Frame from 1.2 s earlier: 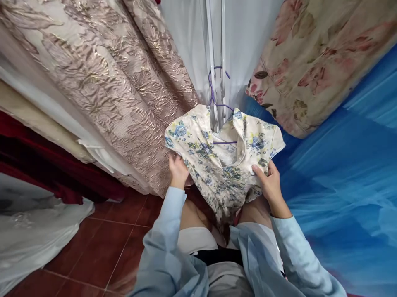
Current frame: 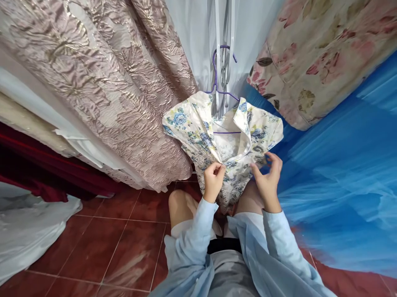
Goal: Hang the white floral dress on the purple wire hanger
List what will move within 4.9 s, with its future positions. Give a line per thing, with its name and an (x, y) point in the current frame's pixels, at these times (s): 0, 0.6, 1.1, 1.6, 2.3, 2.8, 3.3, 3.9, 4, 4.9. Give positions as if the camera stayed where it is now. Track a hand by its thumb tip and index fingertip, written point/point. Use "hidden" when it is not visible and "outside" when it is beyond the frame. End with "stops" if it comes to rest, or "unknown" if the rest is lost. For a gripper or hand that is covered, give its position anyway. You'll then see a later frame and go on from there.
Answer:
white floral dress: (226, 155) (222, 148) (223, 147) (219, 144) (218, 152) (214, 139) (223, 151) (253, 173) (256, 165) (218, 135)
left hand: (224, 166)/(224, 172) (219, 177)/(216, 187) (220, 180)/(219, 181) (220, 178)/(219, 180) (210, 117)/(211, 112) (148, 93)/(155, 102) unknown
right hand: (251, 165)/(260, 158) (220, 174)/(224, 183) (222, 175)/(221, 182) (217, 152)/(219, 160) (214, 115)/(216, 122) (214, 149)/(215, 155) (209, 164)/(211, 157) (270, 145)/(277, 147) (275, 121)/(279, 122) (247, 114)/(255, 115)

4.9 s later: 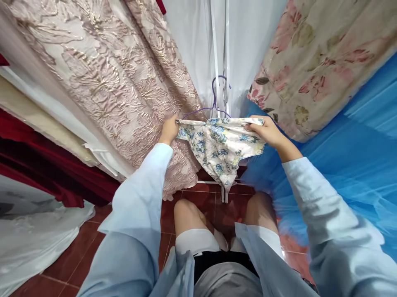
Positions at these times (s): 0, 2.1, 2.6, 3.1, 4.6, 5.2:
white floral dress: (220, 147) hidden (219, 165) (228, 160) stops
purple wire hanger: (215, 112) hidden (225, 124) stops
right hand: (245, 128)/(253, 129) (238, 213)/(229, 205) (228, 187)/(228, 182) (229, 186)/(235, 193) (237, 146)/(232, 150) (224, 129)/(222, 139)

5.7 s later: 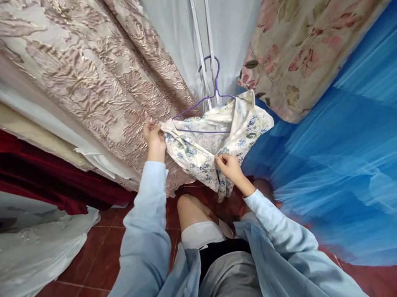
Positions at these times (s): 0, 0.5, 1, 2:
white floral dress: (217, 148) (243, 146) (257, 164) (217, 166)
right hand: (217, 158)/(220, 166) (216, 177)/(215, 166) (245, 180)/(244, 181) (241, 161)/(236, 155)

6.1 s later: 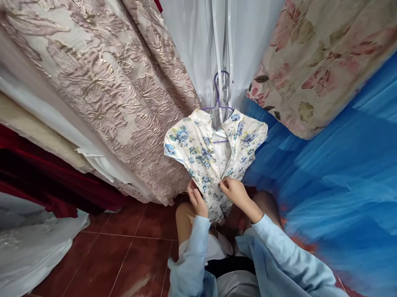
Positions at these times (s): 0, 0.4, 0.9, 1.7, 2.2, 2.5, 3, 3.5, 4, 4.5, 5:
white floral dress: (214, 161) (222, 150) (221, 156) (223, 158) (216, 153) (229, 156) (228, 194) (247, 189) (244, 185) (233, 164) (223, 149)
left hand: (196, 192)/(207, 181) (222, 185)/(224, 188) (223, 181)/(223, 180) (216, 120)/(215, 126) unknown
right hand: (221, 183)/(222, 186) (228, 176)/(229, 176) (223, 119)/(224, 119) (221, 135)/(221, 136) (222, 169)/(221, 168) (208, 167)/(208, 157) (232, 182)/(232, 183) (269, 156)/(273, 162) (276, 152)/(281, 156) (248, 125)/(248, 127) (243, 125)/(250, 127)

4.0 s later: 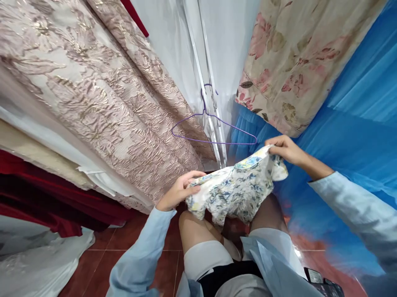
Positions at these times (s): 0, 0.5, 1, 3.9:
white floral dress: (237, 188) (227, 168) (216, 154) hidden
left hand: (202, 189)/(204, 179) (182, 173)/(182, 173) (172, 133)/(173, 132) unknown
right hand: (265, 153)/(271, 156) (236, 130)/(237, 132) (231, 131)/(238, 132) (234, 191)/(233, 188)

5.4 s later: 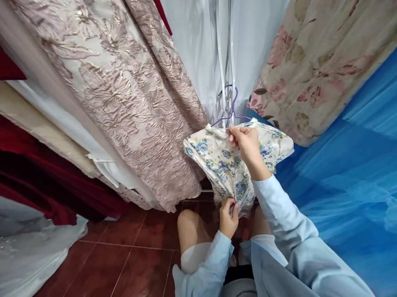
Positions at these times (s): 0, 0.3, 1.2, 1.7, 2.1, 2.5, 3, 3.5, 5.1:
white floral dress: (233, 165) (235, 164) (232, 161) (227, 160) (244, 172) (265, 184) (266, 193) (240, 173) (155, 193)
left hand: (236, 205)/(238, 207) (228, 182)/(229, 179) (225, 136)/(227, 137) (171, 124)/(175, 125) unknown
right hand: (228, 127)/(229, 136) (236, 136)/(232, 139) (226, 144)/(228, 151) (225, 183)/(228, 190) (230, 191)/(230, 185) (241, 205)/(239, 197) (295, 165)/(301, 166) (264, 129)/(264, 128) (250, 209)/(244, 213)

